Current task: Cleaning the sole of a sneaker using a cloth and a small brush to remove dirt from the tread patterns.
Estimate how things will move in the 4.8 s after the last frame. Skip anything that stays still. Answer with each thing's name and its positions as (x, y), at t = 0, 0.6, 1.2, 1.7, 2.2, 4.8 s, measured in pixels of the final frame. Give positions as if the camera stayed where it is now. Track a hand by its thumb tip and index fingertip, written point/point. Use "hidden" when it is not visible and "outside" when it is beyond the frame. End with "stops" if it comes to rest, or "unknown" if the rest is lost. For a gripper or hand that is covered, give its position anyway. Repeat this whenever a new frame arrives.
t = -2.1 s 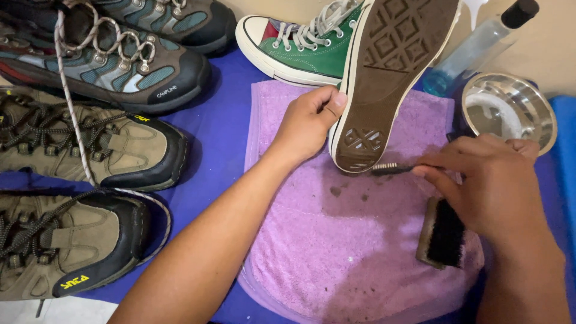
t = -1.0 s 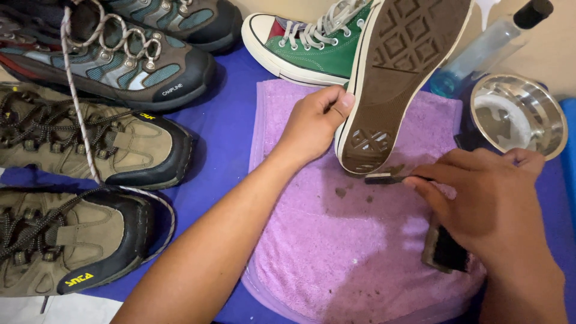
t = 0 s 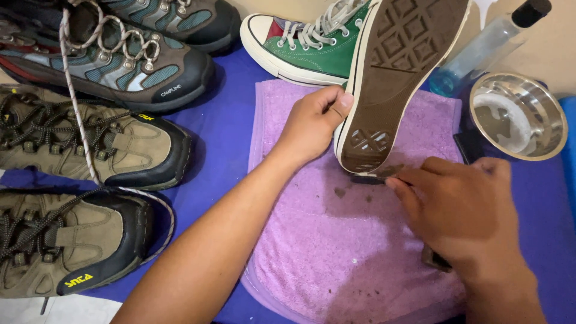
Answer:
gray toothbrush with white bristles: (392, 179) (403, 177) (453, 155) (450, 167) (464, 152) (451, 186)
right hand: (392, 180)/(395, 182) (400, 183)/(400, 173) (453, 153)/(461, 148) (439, 159)/(460, 179) (438, 153)/(432, 142) unknown

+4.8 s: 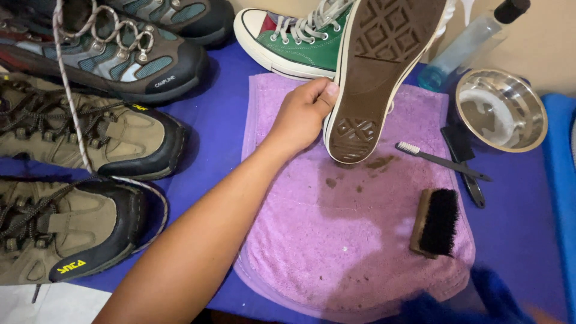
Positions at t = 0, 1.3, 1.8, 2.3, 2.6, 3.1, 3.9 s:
purple sneaker with brown sole: (375, 65) (379, 65) (379, 60) (378, 62) (378, 60) (381, 51) (435, 13)
blue cloth: hidden (358, 227) (467, 294) (541, 299) (491, 263) stops
left hand: (335, 86)/(327, 107) (338, 86)/(338, 103) (334, 86)/(336, 102) (337, 85)/(330, 105) (336, 84)/(330, 106) (336, 84)/(349, 73) (344, 118)/(346, 56)

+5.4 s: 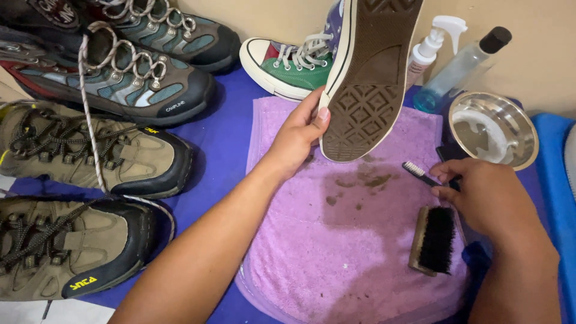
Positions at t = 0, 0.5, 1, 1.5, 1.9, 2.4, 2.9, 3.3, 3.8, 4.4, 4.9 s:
gray toothbrush with white bristles: (435, 184) (478, 147) (513, 154) (513, 149) (509, 154) (523, 154) (519, 130) (432, 135) (431, 131) (429, 133) (411, 147)
right hand: (436, 193)/(433, 176) (471, 148)/(479, 138) (516, 169)/(521, 148) (525, 165)/(518, 148) (517, 165)/(513, 151) (533, 165)/(523, 150) (534, 148)/(528, 130) (447, 149)/(437, 125) (442, 144)/(431, 123) (442, 147)/(432, 128) (420, 156)/(410, 141)

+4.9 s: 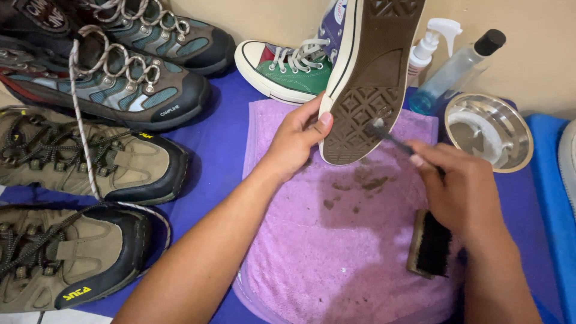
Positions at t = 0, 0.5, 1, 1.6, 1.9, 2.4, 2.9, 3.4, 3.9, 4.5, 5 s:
gray toothbrush with white bristles: (408, 149) (422, 136) (414, 143) (406, 135) (414, 124) (400, 137) (406, 134) (389, 154) (392, 144) (391, 152) (382, 146)
right hand: (416, 158)/(407, 143) (433, 147)/(425, 133) (417, 152)/(410, 139) (413, 143)/(407, 132) (426, 132)/(420, 121) (408, 142)/(402, 136) (413, 140)/(404, 137) (397, 155)/(392, 152) (402, 147)/(396, 146) (403, 150)/(403, 161) (398, 147)/(394, 157)

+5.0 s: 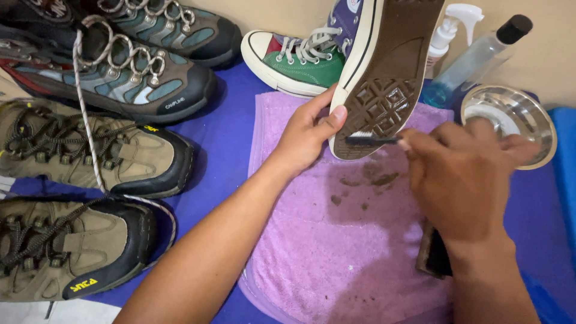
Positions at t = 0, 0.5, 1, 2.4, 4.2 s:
gray toothbrush with white bristles: (394, 140) (387, 147) (416, 131) (399, 147) hidden
right hand: (411, 142)/(406, 152) (402, 149)/(394, 154) (439, 134)/(432, 135) (403, 146)/(413, 159) unknown

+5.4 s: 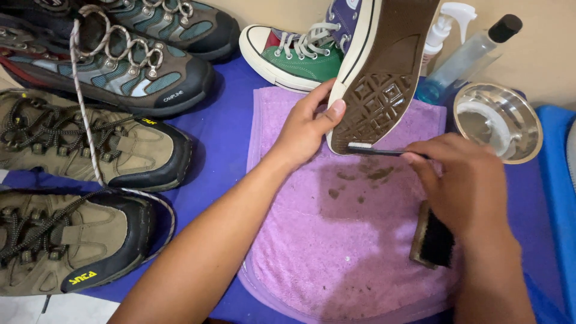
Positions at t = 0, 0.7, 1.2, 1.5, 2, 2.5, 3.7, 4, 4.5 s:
gray toothbrush with white bristles: (396, 153) (402, 150) (379, 152) (418, 151) (399, 152) (393, 155) (407, 154) (393, 156) (408, 154)
right hand: (408, 154)/(409, 151) (407, 151)/(413, 149) (388, 154)/(397, 154) (422, 153)/(431, 148) (404, 156)/(413, 152) (401, 157)/(408, 156) (412, 157)/(421, 152) (401, 158)/(409, 155) (412, 156)/(424, 151)

